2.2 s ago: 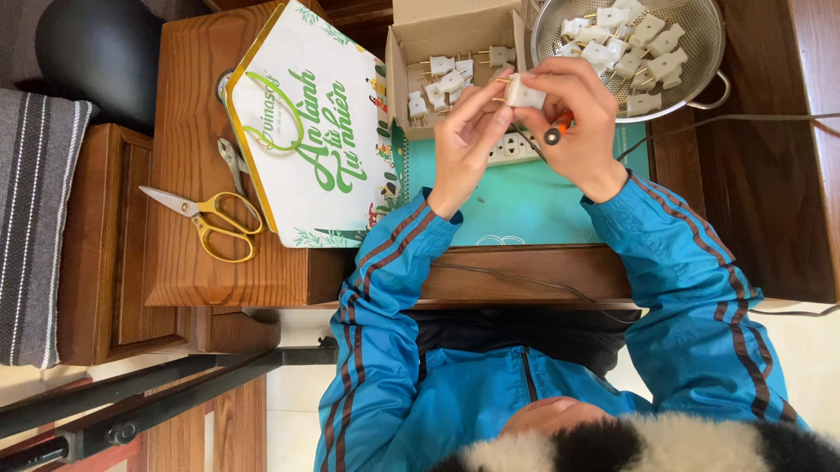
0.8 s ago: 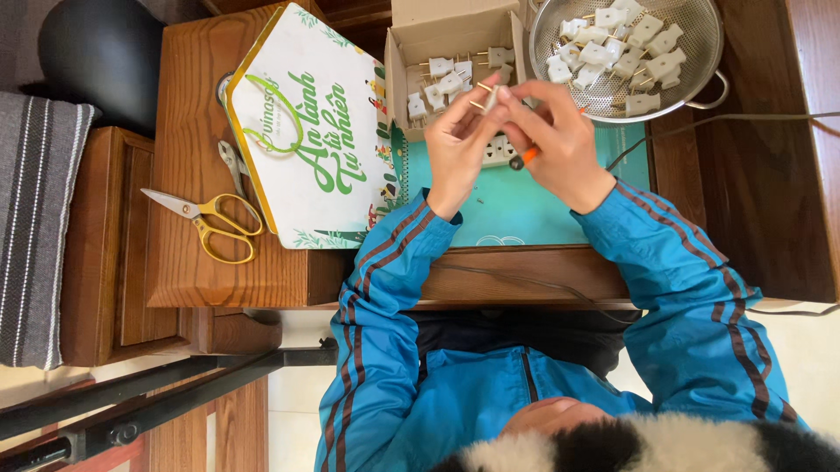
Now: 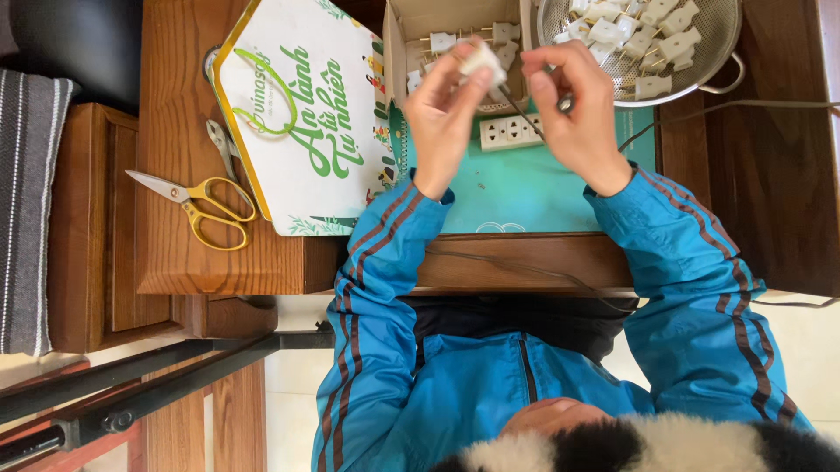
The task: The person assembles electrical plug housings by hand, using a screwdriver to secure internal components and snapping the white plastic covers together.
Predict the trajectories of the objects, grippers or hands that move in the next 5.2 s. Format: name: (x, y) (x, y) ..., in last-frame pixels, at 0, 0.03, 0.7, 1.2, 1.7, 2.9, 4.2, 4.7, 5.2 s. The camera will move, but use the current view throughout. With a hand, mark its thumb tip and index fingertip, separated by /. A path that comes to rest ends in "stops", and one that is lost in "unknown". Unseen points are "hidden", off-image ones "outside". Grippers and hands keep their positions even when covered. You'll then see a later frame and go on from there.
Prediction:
white two-pin plug: (482, 64) (474, 61) (436, 45) (446, 46) (453, 48) (517, 68) (527, 71) (516, 71) (473, 52)
orange screwdriver: (564, 100) (563, 97) (518, 166) (510, 162) (521, 156) (556, 111) (569, 91) (570, 90) (517, 162)
left hand: (485, 76)/(476, 48) (476, 72)/(465, 43) (442, 62)/(423, 30) (449, 59)/(437, 26) (457, 60)/(436, 24) (515, 90)/(511, 56) (520, 94)/(523, 76) (515, 91)/(511, 70) (482, 71)/(472, 51)
right hand: (537, 70)/(525, 63) (534, 72)/(524, 68) (489, 183)/(480, 177) (495, 166)/(485, 165) (489, 174)/(488, 166) (543, 74)/(533, 80) (530, 75)/(540, 61) (522, 83)/(536, 71) (476, 191)/(475, 172)

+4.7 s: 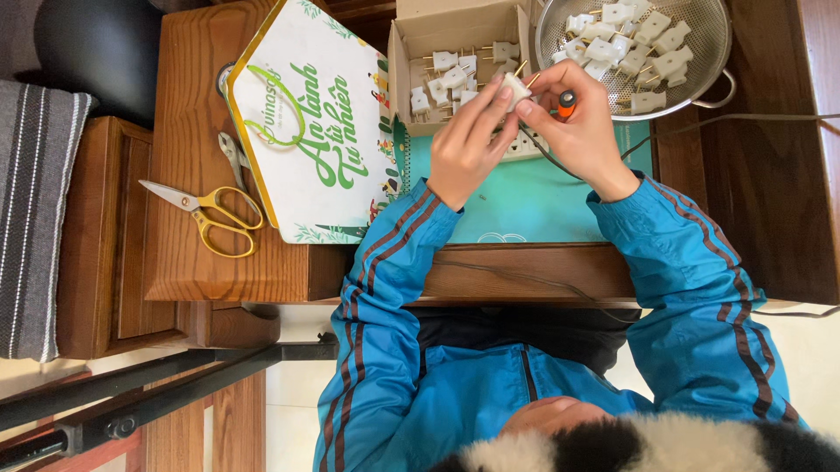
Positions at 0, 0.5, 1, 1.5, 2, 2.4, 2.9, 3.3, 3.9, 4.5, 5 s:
white two-pin plug: (513, 90) (472, 72) (480, 75) (480, 75) (476, 72) (486, 82) (514, 97) (513, 94) (499, 85) (493, 83) (491, 83)
orange screwdriver: (564, 108) (516, 176) (505, 185) (513, 180) (519, 167) (573, 121) (562, 120) (550, 132) (568, 139) (582, 100) (565, 94)
left hand: (513, 108)/(508, 89) (481, 90)/(471, 72) (487, 95)/(478, 76) (488, 93)/(477, 76) (478, 86)/(474, 76) (478, 87)/(488, 77) (504, 104)/(510, 98) (502, 104)/(510, 96) (487, 89)/(502, 82) (482, 89)/(495, 77) (479, 87)/(491, 78)
right hand: (519, 101)/(532, 90) (477, 204)/(476, 186) (477, 201)/(472, 196) (493, 192)/(490, 195) (498, 181)/(489, 176) (525, 113)/(527, 111) (520, 97)/(522, 97) (531, 95)/(519, 96) (545, 113)/(524, 84) (587, 88)/(584, 94) (573, 81)/(569, 87)

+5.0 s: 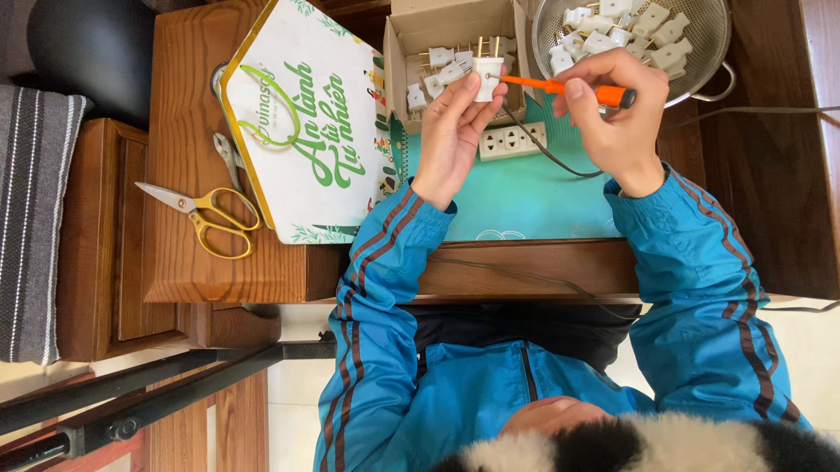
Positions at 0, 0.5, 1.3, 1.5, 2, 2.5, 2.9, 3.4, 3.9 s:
orange screwdriver: (562, 88) (555, 91) (549, 88) (545, 91) (549, 91) stops
right hand: (570, 74)/(566, 81) (558, 87)/(555, 88) (551, 87)/(559, 87) (549, 95)/(553, 89) (550, 98)/(564, 92) (553, 93)/(576, 82) (562, 84)/(582, 87) (556, 97)/(571, 89) (555, 90)/(584, 88)

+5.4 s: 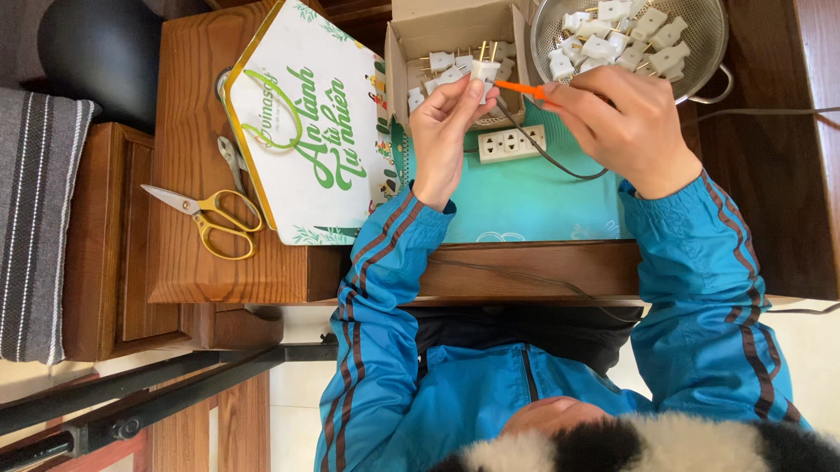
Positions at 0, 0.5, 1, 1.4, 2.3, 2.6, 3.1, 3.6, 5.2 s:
white two-pin plug: (483, 77) (483, 78) (479, 77) (477, 77) (476, 75) (476, 76) (459, 69) (465, 82) (415, 99)
orange screwdriver: (551, 94) (551, 97) (550, 97) (549, 95) (551, 93) (553, 91) (686, 36) (687, 43) (705, 18)
left hand: (477, 89)/(481, 79) (478, 92)/(481, 86) (478, 92)/(478, 82) (476, 94)/(474, 81) (476, 95)/(474, 83) (477, 94)/(473, 80) (445, 76)/(445, 53) (450, 102)/(454, 83) (691, 407)/(686, 318)
right hand: (544, 98)/(551, 89) (544, 105)/(560, 89) (543, 104)/(559, 92) (543, 101)/(558, 90) (547, 97)/(560, 88) (549, 92)/(563, 83) (679, 19)/(699, 44) (712, 20)/(727, 55) outside/(695, 22)

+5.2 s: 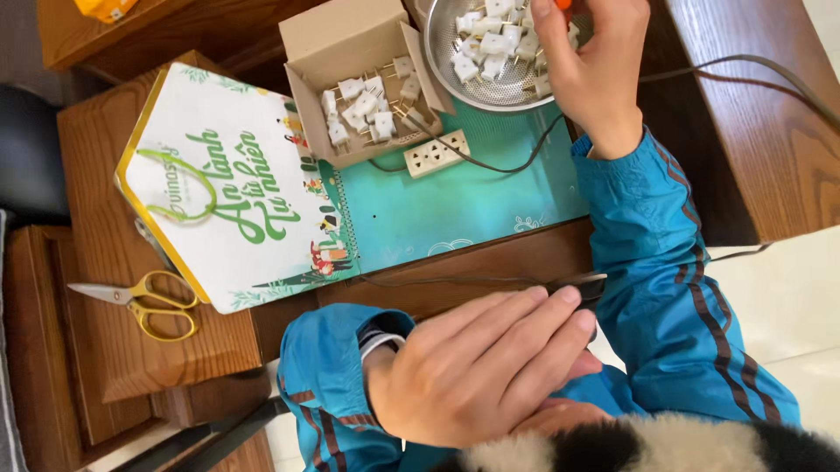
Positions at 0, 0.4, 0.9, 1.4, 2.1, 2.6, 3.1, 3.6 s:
orange screwdriver: (563, 5) (527, 10) (535, 23) (529, 34) (516, 48) (493, 83) (491, 83) (500, 68)
left hand: (599, 418)/(588, 320) (626, 299)/(610, 348) (576, 371)/(603, 370) (512, 455)/(552, 417) outside (387, 445)/(402, 439) (381, 430)/(351, 441) (350, 419)/(350, 417)
right hand: outside/(556, 10) (514, 10)/(528, 19) (507, 17)/(524, 24) (499, 31)/(516, 31) (487, 55)/(504, 59) (471, 101)/(497, 97) (470, 100)/(506, 96) (478, 84)/(509, 84)

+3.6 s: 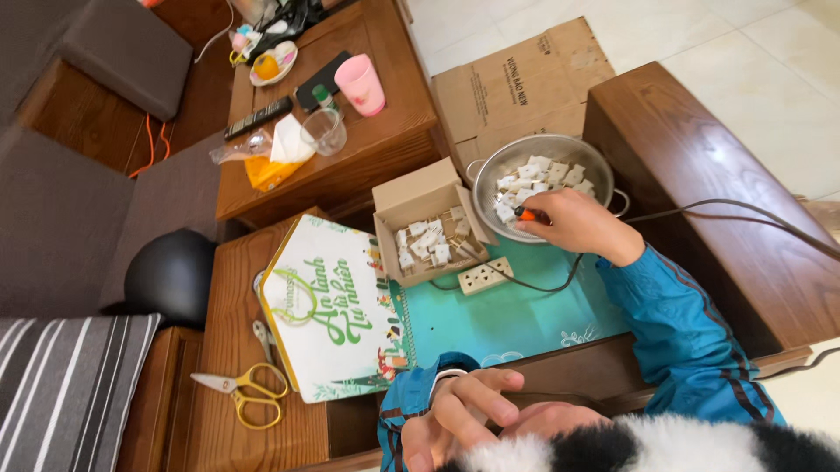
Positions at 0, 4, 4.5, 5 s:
orange screwdriver: (534, 215) hidden (571, 263) (568, 269)
right hand: (518, 226)/(543, 226) (515, 278)/(517, 284) (543, 272)/(542, 265) (550, 275)/(548, 272)

